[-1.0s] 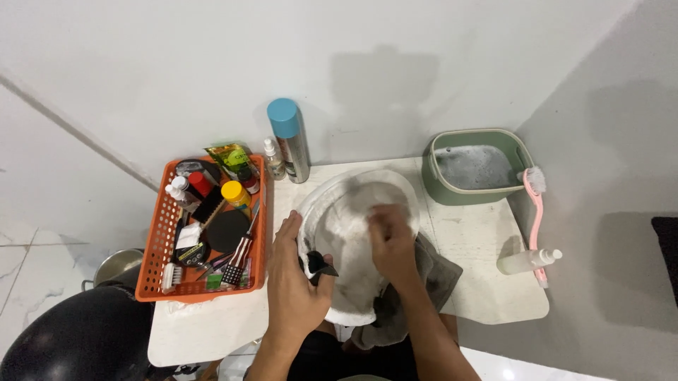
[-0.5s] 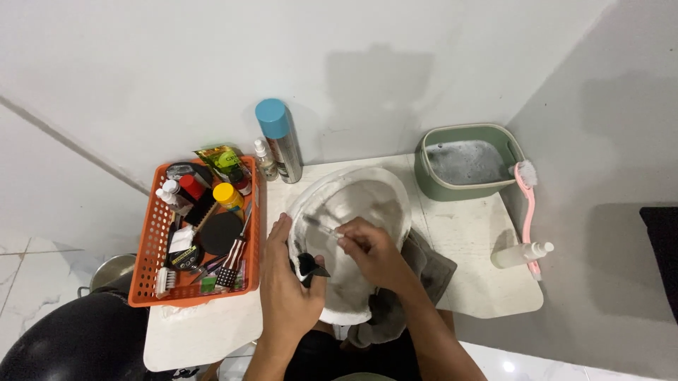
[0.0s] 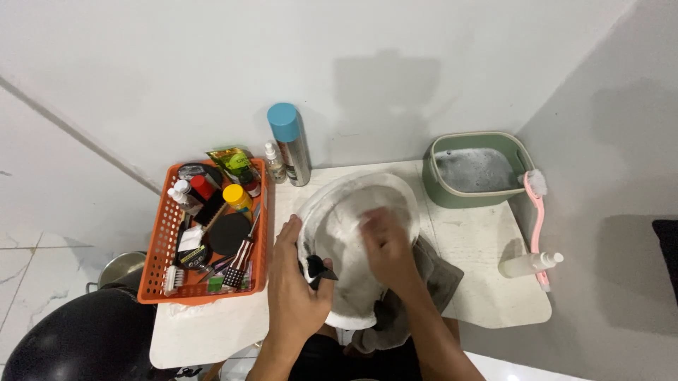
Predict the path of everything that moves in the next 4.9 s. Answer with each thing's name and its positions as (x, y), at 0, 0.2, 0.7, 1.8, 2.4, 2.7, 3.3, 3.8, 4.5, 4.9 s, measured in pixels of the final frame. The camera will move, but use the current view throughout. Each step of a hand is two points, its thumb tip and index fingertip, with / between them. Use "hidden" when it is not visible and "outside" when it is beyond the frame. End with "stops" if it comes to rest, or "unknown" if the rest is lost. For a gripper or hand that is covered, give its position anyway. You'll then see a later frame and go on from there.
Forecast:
white helmet with black strap: (356, 247) (355, 246) (353, 246) (352, 244) (352, 252) (352, 251) (349, 250) (334, 259) (354, 266) (346, 271)
small clear toothbrush: (358, 220) (365, 202) (362, 201) (365, 200) (419, 219) (438, 238) (484, 172) (474, 163) (429, 224) (395, 195)
left hand: (325, 261)/(297, 221) (324, 262)/(296, 222) (323, 262)/(295, 221) (322, 260)/(293, 222) (329, 267)/(296, 224) (329, 268)/(297, 226) (342, 267)/(304, 224) (316, 281)/(288, 239) (322, 295)/(301, 240) (353, 328)/(301, 269)
right hand: (362, 230)/(361, 225) (363, 225)/(359, 219) (361, 225)/(359, 225) (365, 226)/(365, 227) (420, 228)/(419, 219) (440, 263)/(439, 246) (503, 189)/(501, 184) (491, 170)/(485, 166) (431, 239)/(430, 224) (403, 220)/(397, 206)

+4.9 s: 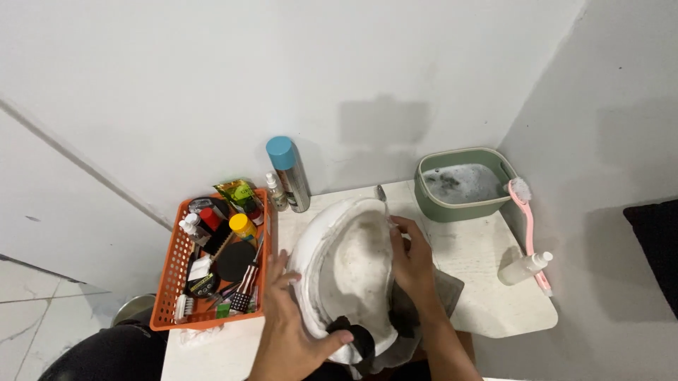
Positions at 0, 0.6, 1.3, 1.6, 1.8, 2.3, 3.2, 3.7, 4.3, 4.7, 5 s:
small clear toothbrush: (387, 210) (381, 223) (368, 235) (384, 224) (387, 224) (370, 236) (370, 238) (338, 273) (348, 269) (363, 226) (363, 227)
left hand: (352, 331)/(302, 279) (353, 312)/(302, 255) (352, 316)/(301, 257) (354, 318)/(302, 258) (353, 314)/(302, 258) (354, 317)/(302, 259) (351, 312)/(302, 257) (352, 315)/(301, 257) (347, 315)/(301, 257) stops
right hand: (396, 231)/(390, 220) (379, 244)/(374, 233) (364, 255)/(359, 244) (375, 249)/(375, 238) (375, 250)/(375, 240) (372, 250)/(372, 239) (374, 250)/(368, 240) (360, 267)/(356, 267) (356, 270)/(358, 274) (368, 254)/(368, 260) (373, 261)/(368, 261)

